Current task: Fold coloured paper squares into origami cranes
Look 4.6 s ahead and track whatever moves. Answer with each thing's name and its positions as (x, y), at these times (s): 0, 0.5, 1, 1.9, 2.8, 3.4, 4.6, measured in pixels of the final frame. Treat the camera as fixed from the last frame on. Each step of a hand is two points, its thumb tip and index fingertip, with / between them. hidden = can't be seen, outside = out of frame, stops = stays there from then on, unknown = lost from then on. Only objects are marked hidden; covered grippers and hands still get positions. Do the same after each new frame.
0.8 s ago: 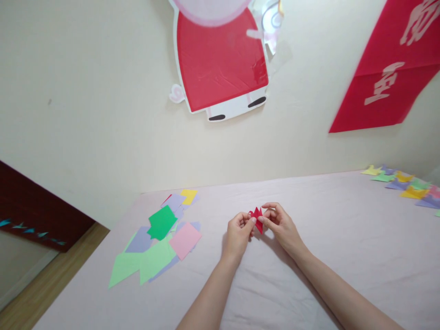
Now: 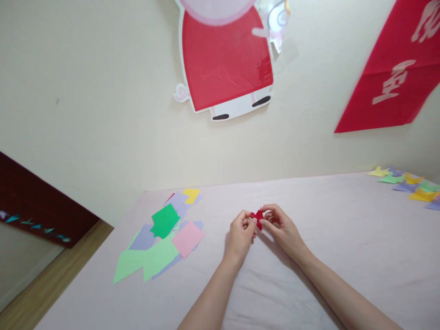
left hand: (257, 219)/(255, 222) (260, 220)/(255, 219) (259, 217)/(255, 221) (258, 216)/(255, 219) (256, 218)/(253, 219) (257, 220)/(249, 217) (268, 224)/(265, 230)
right hand: (261, 219)/(261, 211) (261, 219)/(259, 221) (261, 218)/(264, 221) (262, 216)/(265, 224) (261, 218)/(264, 220) (261, 218)/(267, 216) (263, 216)/(266, 221)

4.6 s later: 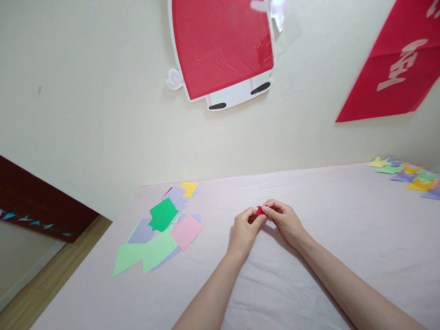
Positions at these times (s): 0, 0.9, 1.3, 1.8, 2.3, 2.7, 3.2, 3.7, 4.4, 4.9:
red origami crane: (260, 211) (262, 213) (264, 212) (261, 211) (260, 210) (257, 207) (261, 208) (264, 207) outside outside
right hand: (262, 208)/(264, 213) (264, 205)/(267, 215) (266, 203)/(266, 214) (262, 206)/(264, 214) (265, 204)/(269, 215) (265, 206)/(265, 209) (266, 208)/(265, 211) (265, 209)/(267, 212) outside outside

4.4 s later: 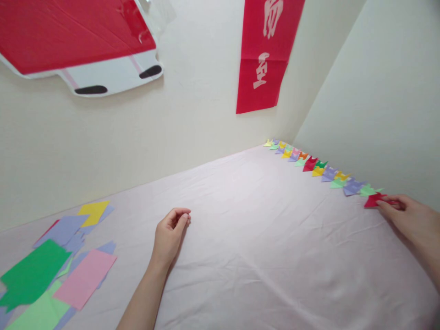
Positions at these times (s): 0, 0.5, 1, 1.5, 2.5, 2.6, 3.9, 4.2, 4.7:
red origami crane: (373, 201) (362, 197) (363, 198) hidden hidden hidden hidden hidden hidden
lavender paper square: (65, 229) (65, 229) (65, 229) (65, 229) (67, 230) (68, 233) (194, 225) (200, 228) (198, 227)
left hand: (190, 215)/(190, 213) (188, 214)/(188, 213) (188, 214)/(189, 214) (183, 218)/(188, 216) (74, 238)/(53, 231) (73, 237)/(58, 233) (193, 240)/(199, 237) (186, 246)/(193, 235) (185, 241)/(188, 234)
right hand: (380, 205)/(385, 206) (364, 201)/(368, 203) (364, 199)/(369, 201) (266, 186)/(269, 180) (188, 221)/(184, 214) (188, 221)/(185, 214) (210, 226)/(203, 232) (213, 222)/(205, 229) (206, 221)/(209, 230)

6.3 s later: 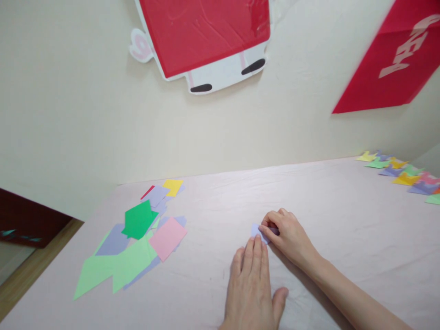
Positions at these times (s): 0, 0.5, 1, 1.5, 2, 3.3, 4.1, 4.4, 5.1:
lavender paper square: (258, 233) (257, 231) (260, 231) (264, 234) (262, 234) (265, 245) (265, 241) (263, 235) (260, 231)
left hand: (287, 288)/(265, 245) (290, 288)/(266, 246) (290, 284)/(267, 243) (290, 284)/(268, 246) (289, 284)/(271, 243) (267, 274)/(267, 235) (270, 270)/(261, 241) (258, 266)/(261, 248) (261, 263)/(266, 239)
right hand: (261, 225)/(265, 231) (262, 224)/(266, 231) (264, 229)/(264, 227) (280, 235)/(269, 223) (274, 234)/(270, 225) (279, 237)/(270, 244) (278, 238)/(271, 243) (278, 244)/(274, 249) (270, 226)/(266, 227)

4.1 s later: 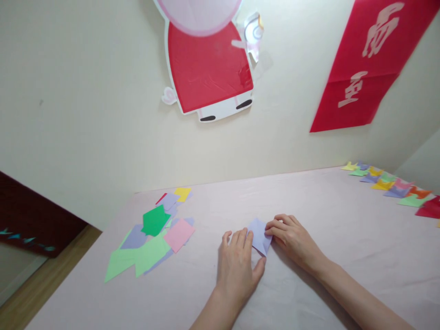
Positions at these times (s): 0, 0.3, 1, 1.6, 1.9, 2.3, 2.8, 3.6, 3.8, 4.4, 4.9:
left hand: (263, 257)/(255, 235) (253, 255)/(255, 240) (256, 253)/(260, 234) (259, 251)/(260, 231) (258, 252)/(260, 230) (258, 252)/(259, 231) (259, 250)/(261, 234) (249, 250)/(249, 246) (245, 253)/(247, 246) (254, 244)/(250, 215) (263, 253)/(256, 229)
right hand: (270, 233)/(264, 237) (269, 236)/(267, 242) (263, 223)/(260, 224) (262, 222)/(259, 225) (263, 223)/(259, 226) (264, 222)/(260, 226) (264, 230)/(259, 224) (281, 229)/(264, 219) (284, 228)/(266, 219) (269, 232)/(264, 233) (272, 235)/(265, 235)

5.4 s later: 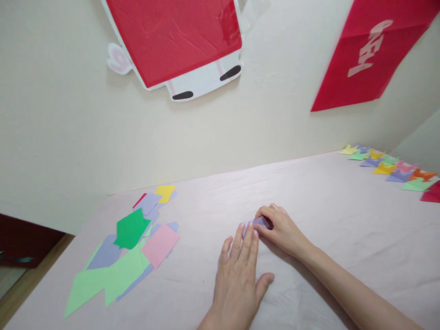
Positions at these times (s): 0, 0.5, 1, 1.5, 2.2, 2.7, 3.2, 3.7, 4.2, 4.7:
lavender paper square: (256, 225) (253, 226) (253, 227) (252, 229) (254, 228) (256, 226) (254, 226) (256, 240) (257, 243) (261, 237)
left hand: (268, 269)/(258, 234) (272, 273)/(256, 235) (272, 273)/(255, 235) (272, 268)/(258, 234) (270, 267)/(256, 241) (267, 267)/(258, 240) (240, 251)/(239, 238) (244, 242)/(253, 247) (246, 244)/(257, 247) (249, 248)/(256, 246)
right hand: (256, 222)/(258, 226) (257, 220)/(255, 220) (255, 221)/(253, 224) (256, 222)/(253, 224) (263, 232)/(254, 223) (277, 233)/(256, 215) (277, 233)/(258, 211) (283, 234)/(260, 223) (282, 244)/(256, 239) (292, 248)/(268, 248)

